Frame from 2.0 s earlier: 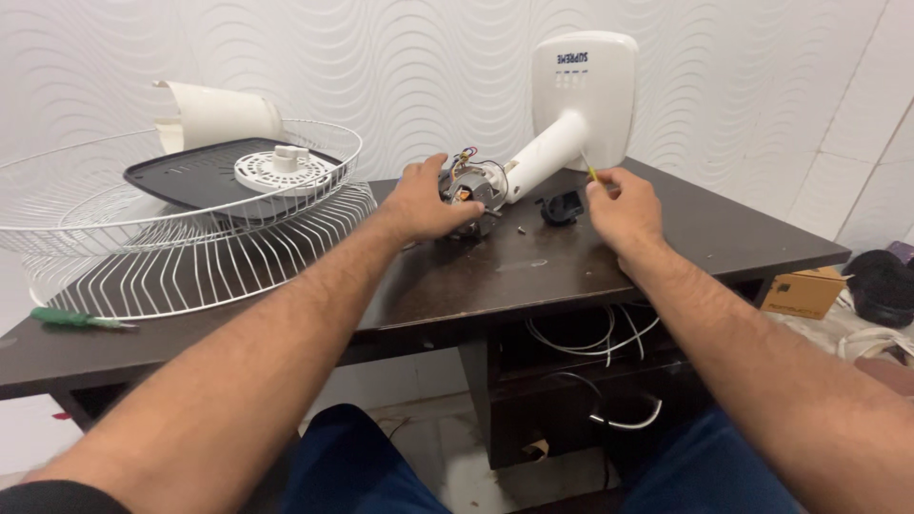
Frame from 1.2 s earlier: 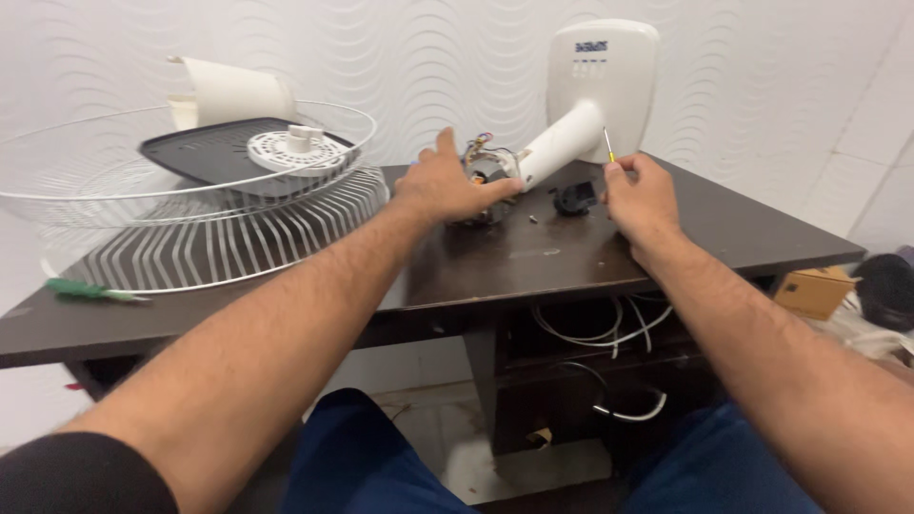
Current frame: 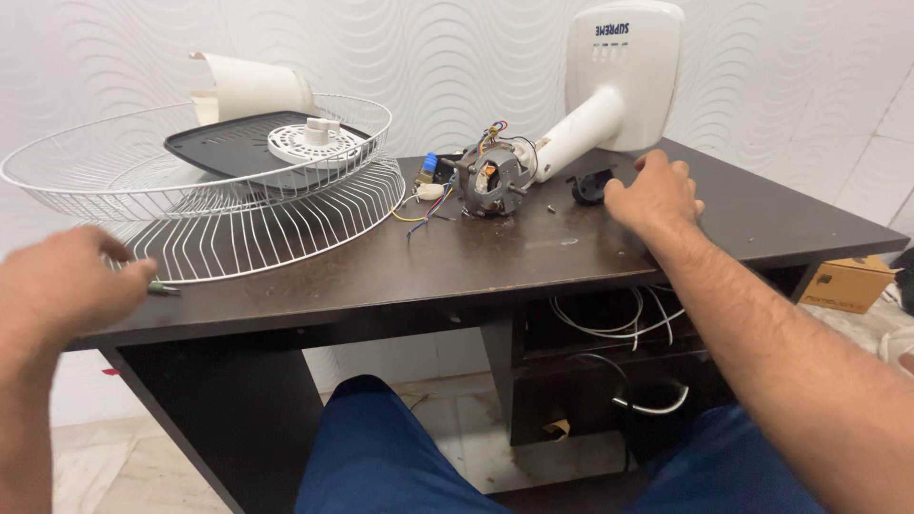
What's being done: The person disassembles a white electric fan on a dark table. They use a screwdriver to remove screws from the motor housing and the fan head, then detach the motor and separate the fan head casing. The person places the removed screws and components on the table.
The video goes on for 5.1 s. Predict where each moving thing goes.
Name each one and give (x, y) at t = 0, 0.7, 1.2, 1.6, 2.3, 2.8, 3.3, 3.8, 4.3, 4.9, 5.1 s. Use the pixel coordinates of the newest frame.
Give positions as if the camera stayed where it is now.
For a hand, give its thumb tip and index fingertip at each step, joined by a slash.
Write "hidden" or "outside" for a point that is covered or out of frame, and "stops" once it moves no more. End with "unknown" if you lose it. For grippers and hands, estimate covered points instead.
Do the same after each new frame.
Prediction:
green screwdriver: (146, 284) (89, 325) (520, 155) (628, 146) (667, 140) (738, 149) (729, 147) (740, 144) (750, 144) (706, 116) (732, 99)
white fan stand with base: (610, 100) (610, 100) (610, 100) (610, 100) (610, 100) (610, 100) (610, 100) (650, 99) (669, 105) (683, 93) (675, 90)
metal fan motor with wires: (491, 178) (491, 178) (491, 178) (491, 178) (491, 178) (491, 178) (491, 178) (512, 191) (509, 186) (506, 191) (507, 193)
left hand: (162, 270)/(140, 261) (93, 293)/(63, 285) (487, 161)/(484, 118) (595, 155)/(590, 139) (518, 171)/(496, 147) (601, 158)/(593, 138) (546, 158)/(521, 133) (529, 168)/(525, 138) (543, 168)/(530, 143) (556, 157)/(528, 119) (558, 155)/(530, 100)
right hand: (613, 190)/(647, 163) (615, 186)/(647, 166) (581, 157)/(581, 139) (616, 139)/(605, 139) (591, 191)/(610, 166) (648, 163)/(675, 152) (643, 173)/(668, 156) (658, 152)/(674, 143) (684, 132)/(681, 130) (684, 107)/(667, 93) (715, 87)/(689, 80)

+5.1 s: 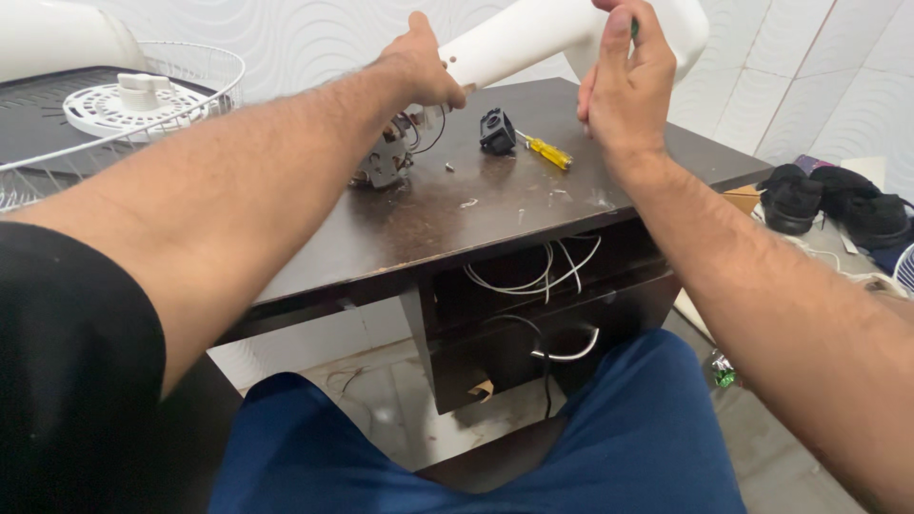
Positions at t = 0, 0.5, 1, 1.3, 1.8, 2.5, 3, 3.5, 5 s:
green screwdriver: (633, 29) (527, 59) (490, 96) (483, 94) (474, 101) (475, 102) (472, 100) stops
white fan stand with base: (574, 23) (574, 19) (579, 6) (583, 2) (580, 2) (577, 6) (577, 1) outside outside
metal fan motor with wires: (383, 157) (386, 158) (366, 140) stops
left hand: (460, 107)/(423, 42) (468, 116)/(434, 88) (453, 102)/(443, 96) (451, 105)/(443, 92) (453, 109)/(442, 85) (454, 112)/(439, 82) (459, 116)/(439, 88) (455, 117)/(434, 87) (455, 120)/(432, 89)
right hand: (615, 16)/(588, 10) (533, 65)/(508, 83) (496, 102)/(495, 91) (490, 100)/(487, 98) (485, 96)/(479, 128) (488, 98)/(477, 133) (480, 99)/(477, 118) (470, 113)/(504, 117) (473, 101)/(472, 117)

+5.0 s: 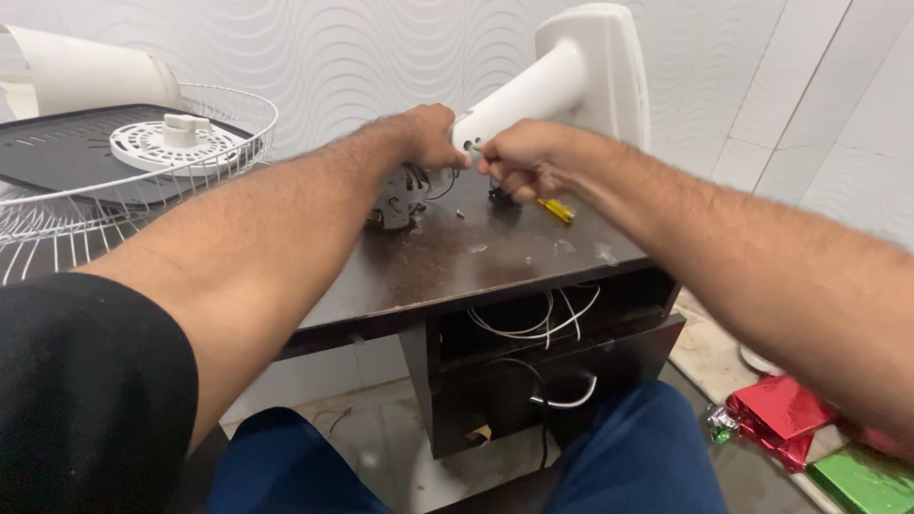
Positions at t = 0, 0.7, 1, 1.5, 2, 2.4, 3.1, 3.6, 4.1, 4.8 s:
green screwdriver: (478, 153) (480, 155) (483, 160) (499, 166) (480, 159) (482, 159) (486, 160) (466, 163) (470, 166) (477, 171)
white fan stand with base: (566, 77) (567, 80) (573, 77) (567, 80) (548, 77) (538, 78) (543, 75) (534, 78) stops
left hand: (467, 171)/(446, 141) (464, 154)/(449, 147) (462, 159)/(467, 99) (470, 172)/(470, 160) (457, 178)/(491, 138) (451, 179)/(482, 136) (461, 174)/(469, 168) (451, 179)/(474, 162) (452, 179)/(462, 172) (450, 183)/(470, 166)
right hand: (486, 155)/(485, 169) (483, 174)/(507, 170) (485, 182)/(502, 177) (482, 143)/(483, 175) (483, 157)/(491, 174) (474, 168)/(502, 169) (476, 147)/(483, 183) (475, 163)/(492, 188) (495, 201)/(508, 186) (478, 161)/(488, 182)

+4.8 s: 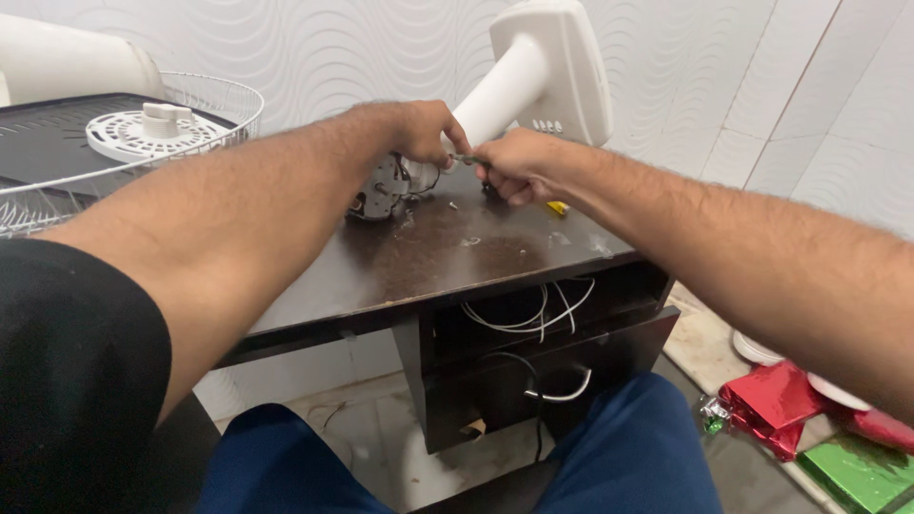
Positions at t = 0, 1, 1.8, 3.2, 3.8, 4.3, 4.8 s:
left hand: (446, 172)/(466, 156) (448, 170)/(459, 162) (443, 173)/(453, 169) (450, 178)/(461, 169) (441, 181)/(460, 169) stops
right hand: (474, 150)/(483, 171) (474, 151)/(477, 168) (472, 175)/(496, 174) (490, 158)/(475, 182) (478, 181)/(490, 184) (466, 165)/(466, 192) (472, 183)/(485, 188)

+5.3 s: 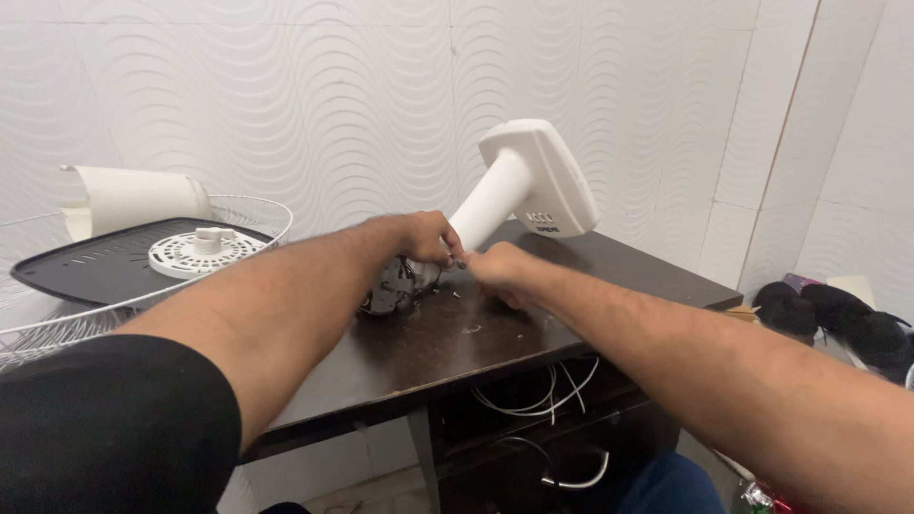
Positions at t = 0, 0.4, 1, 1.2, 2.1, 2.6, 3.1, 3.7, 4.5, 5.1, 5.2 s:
green screwdriver: hidden hidden hidden (463, 263) (463, 264) hidden hidden hidden hidden (565, 265) (564, 263)
left hand: (447, 267)/(459, 263) (448, 271)/(461, 262) (448, 270)/(459, 264) (443, 271)/(468, 259) (440, 271)/(469, 259) (442, 266)/(467, 253) (443, 270)/(468, 257) (442, 266)/(468, 252) (448, 264)/(460, 211) (465, 258)/(450, 231) (461, 256)/(451, 234)
right hand: (461, 256)/(477, 280) (465, 263)/(475, 277) (463, 257)/(478, 277) (464, 260)/(468, 282) (465, 263)/(472, 276) (472, 283)/(479, 276) (465, 268)/(465, 274) (460, 261)/(471, 265) (546, 243)/(549, 245) (570, 252)/(590, 236) (571, 249)/(605, 225)

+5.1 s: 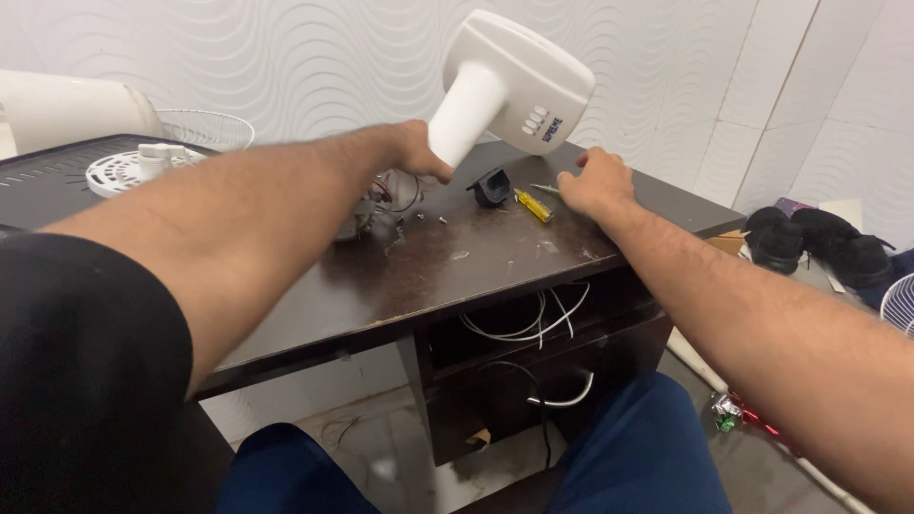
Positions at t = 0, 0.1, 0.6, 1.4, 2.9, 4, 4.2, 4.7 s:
white fan stand with base: (488, 89) (493, 91) (509, 94) (531, 99) (553, 104) (592, 106) (578, 107) (562, 134)
metal fan motor with wires: (364, 211) (360, 205) (322, 206) (341, 208) (344, 125) (402, 144) (417, 141) (410, 159)
left hand: (447, 184)/(431, 154) (443, 181)/(433, 157) (398, 179)/(389, 130) (374, 194)/(342, 153) (371, 139)/(372, 102) (416, 160)/(418, 111) (442, 156)/(438, 104) (507, 212)/(509, 178)
right hand: (561, 178)/(584, 160) (563, 175)/(601, 148) (569, 140)/(630, 109) (580, 126)/(616, 134) (594, 127)/(613, 114) (606, 123)/(622, 112) (575, 135)/(593, 124) (495, 159)/(515, 138)

